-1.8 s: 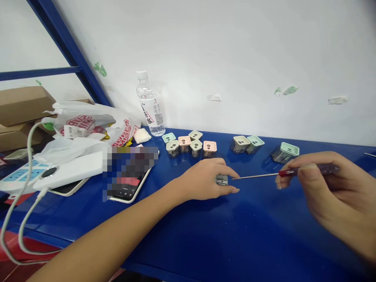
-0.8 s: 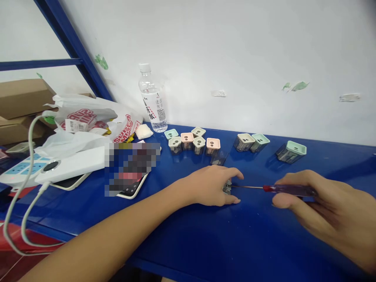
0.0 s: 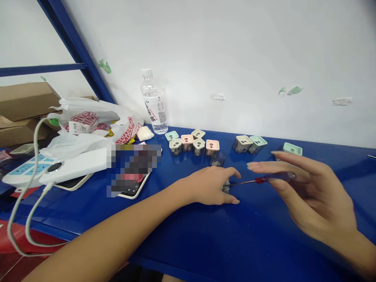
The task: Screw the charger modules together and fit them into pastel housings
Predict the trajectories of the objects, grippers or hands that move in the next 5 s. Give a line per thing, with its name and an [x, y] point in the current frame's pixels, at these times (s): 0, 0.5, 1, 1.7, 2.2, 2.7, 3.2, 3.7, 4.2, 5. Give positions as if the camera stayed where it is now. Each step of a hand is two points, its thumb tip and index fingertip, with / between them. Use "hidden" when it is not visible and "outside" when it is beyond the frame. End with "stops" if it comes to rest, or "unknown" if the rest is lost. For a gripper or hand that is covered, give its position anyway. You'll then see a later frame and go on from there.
red and purple screwdriver: [263, 179] [261, 183] [261, 180] [266, 177] [279, 160] [279, 166] [279, 166] [277, 167] [276, 166] [282, 164]
mint green sharpener top with blades: [226, 186] [225, 186] [225, 187] [225, 185] [224, 163] [224, 153] [228, 164] [241, 185] [242, 192] [242, 188]
smoky transparent housing: [217, 160] [217, 160] [217, 160] [217, 160] [222, 160] [226, 161] hidden hidden hidden hidden
left hand: [241, 206]/[240, 180] [240, 207]/[239, 180] [240, 206]/[240, 180] [234, 195]/[235, 180] [231, 169]/[232, 161] [225, 154]/[235, 146] [235, 169]/[239, 160] [249, 189]/[250, 181] [245, 201]/[253, 190] [250, 193]/[251, 188]
right hand: [270, 179]/[268, 154] [267, 184]/[265, 159] [268, 180]/[264, 149] [271, 175]/[270, 153] [279, 153]/[277, 141] [275, 157]/[272, 146] [278, 158]/[275, 147] [276, 158]/[272, 146] [276, 157]/[272, 146] [281, 153]/[277, 143]

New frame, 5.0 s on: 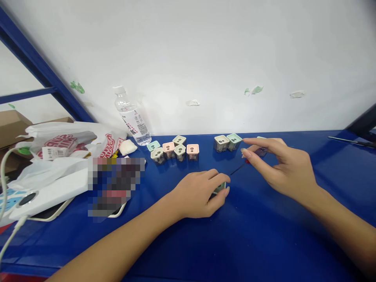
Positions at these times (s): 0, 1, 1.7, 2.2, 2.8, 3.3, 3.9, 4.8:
red and purple screwdriver: [247, 161] hidden [241, 177] [244, 177] [249, 177] [255, 169] [256, 165] [243, 181]
mint green sharpener top with blades: [220, 188] hidden [186, 155] stops
mint green sharpener lid: [262, 139] [263, 142] [226, 175] [214, 179] [200, 178] [199, 173] [199, 170] [206, 171]
smoky transparent housing: hidden [259, 150] [221, 184] [225, 180] [226, 181] [233, 172] [239, 165] [236, 158]
clear plastic blade holder: hidden hidden hidden hidden [215, 184] [215, 184] [215, 184] [219, 177]
left hand: [227, 191]/[230, 186] [206, 164]/[211, 153] [233, 195]/[228, 168] [217, 194]/[216, 174] [206, 188]/[209, 171] [210, 176]/[204, 174] [214, 178]/[207, 164] [215, 162]/[214, 165]
right hand: [245, 151]/[241, 142] [254, 149]/[261, 143] [223, 182]/[220, 154] [222, 190]/[223, 173] [226, 185]/[219, 169] [232, 176]/[231, 166] [236, 175]/[233, 154] [222, 177]/[223, 178]

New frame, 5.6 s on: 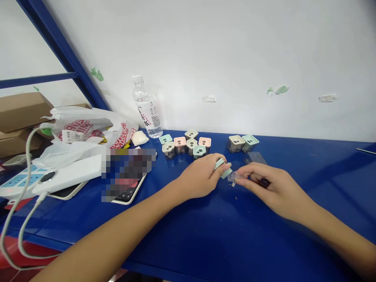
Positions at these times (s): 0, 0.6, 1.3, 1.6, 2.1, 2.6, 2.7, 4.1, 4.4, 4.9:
red and purple screwdriver: [264, 183] [261, 185] [271, 182] [267, 181] [272, 179] [266, 175] [268, 174] [262, 169] [280, 164] [270, 172]
mint green sharpener lid: [223, 168] [225, 170] [232, 175] [233, 178] [233, 176] [216, 171] [216, 172] [219, 176] [215, 170] [219, 171]
clear plastic blade holder: [233, 177] [233, 180] [239, 181] [239, 183] [239, 180] [222, 171] [220, 172] hidden hidden hidden
small metal blade: hidden hidden hidden hidden hidden [235, 183] [235, 183] [230, 181] [234, 174] [246, 170]
left hand: [231, 164]/[227, 167] [235, 167]/[231, 169] [245, 199]/[236, 156] [246, 194]/[238, 159] [248, 193]/[241, 160] [230, 183]/[225, 168] [227, 182]/[224, 172] [228, 180]/[229, 182] [231, 174]/[232, 176] [248, 177]/[241, 173]
right hand: [236, 179]/[235, 180] [232, 179]/[239, 191] [235, 179]/[251, 197] [233, 180]/[252, 198] [237, 175]/[252, 194] [268, 150]/[257, 169] [268, 151]/[264, 176] [267, 156]/[256, 170] [302, 139]/[277, 161] [248, 168]/[249, 177]

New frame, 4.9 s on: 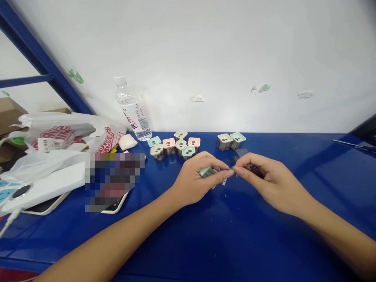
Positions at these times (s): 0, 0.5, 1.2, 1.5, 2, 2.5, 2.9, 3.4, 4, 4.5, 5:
red and purple screwdriver: [254, 169] [253, 178] [257, 167] [253, 165] [242, 167] [245, 168] [238, 171] [246, 166] [249, 165] [255, 161] [257, 159]
mint green sharpener lid: [206, 172] [216, 177] [207, 173] [204, 171] [204, 179] [204, 184] [201, 181] [202, 178] stops
clear plastic blade holder: hidden [221, 176] [214, 171] [209, 170] [208, 179] [208, 184] [205, 181] [205, 178] [206, 179] hidden hidden
small metal blade: [231, 169] [223, 179] [214, 175] [209, 174] [207, 178] [206, 185] [203, 184] [203, 181] hidden hidden hidden
left hand: [233, 176]/[227, 172] [231, 185]/[232, 170] [226, 179]/[223, 162] [217, 176]/[217, 166] [216, 184]/[217, 182] [217, 195]/[219, 188] [211, 190]/[217, 183] [217, 188]/[218, 181] [217, 180]/[218, 182] [219, 176]/[220, 177] [220, 174]/[221, 175]
right hand: [233, 167]/[236, 176] [227, 176]/[233, 187] [249, 150]/[238, 157] [252, 149]/[247, 164] [244, 154]/[241, 167] [244, 156]/[242, 168] [238, 161]/[234, 172] [252, 153]/[244, 165] [254, 155]/[248, 166] [265, 146]/[255, 159] [263, 143]/[256, 157]

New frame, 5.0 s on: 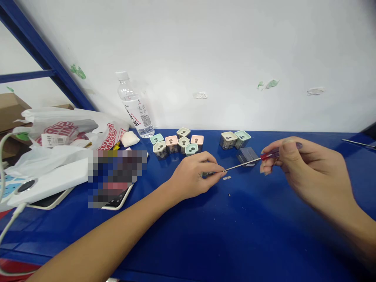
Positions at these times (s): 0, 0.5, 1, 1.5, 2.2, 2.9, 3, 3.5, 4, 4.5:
red and purple screwdriver: [264, 157] [268, 166] [264, 170] [251, 176] [253, 174] [248, 180] [246, 175] stops
left hand: [224, 172]/[225, 173] [224, 174]/[226, 175] [217, 181]/[225, 159] stops
right hand: [272, 141]/[263, 155] [279, 156]/[267, 161] [277, 163]/[266, 168] [258, 173]/[253, 178] [260, 167]/[255, 171] [251, 184]/[247, 182] [252, 179]/[245, 176] [253, 172]/[247, 168] [249, 174]/[248, 174] [249, 174]/[251, 178]

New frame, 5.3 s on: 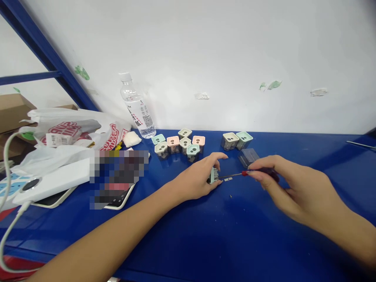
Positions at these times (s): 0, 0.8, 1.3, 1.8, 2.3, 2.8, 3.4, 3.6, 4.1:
red and purple screwdriver: [246, 173] [259, 169] [254, 171] [255, 172] [257, 167] [253, 167] [267, 169] [273, 183] [273, 201]
mint green sharpener lid: [212, 175] [211, 176] [209, 177] [210, 181] [211, 182] [211, 184] [216, 172] stops
small metal blade: [228, 179] [228, 179] [228, 179] [228, 182] [227, 183] [226, 183] [227, 180] [231, 177] [236, 171]
left hand: [222, 183]/[228, 160] [219, 181]/[227, 168] [221, 181]/[221, 178] [221, 183]/[225, 183] [222, 184]/[225, 180] [222, 185]/[226, 182] [224, 182]/[225, 184] [226, 178]/[228, 178] [229, 178]/[234, 173]
right hand: [253, 172]/[250, 172] [263, 166]/[261, 173] [255, 166]/[260, 177] [257, 167]/[259, 177] [253, 155]/[261, 163] [249, 160]/[257, 165] [262, 148]/[266, 163] [252, 151]/[256, 170] [234, 171]/[244, 187]

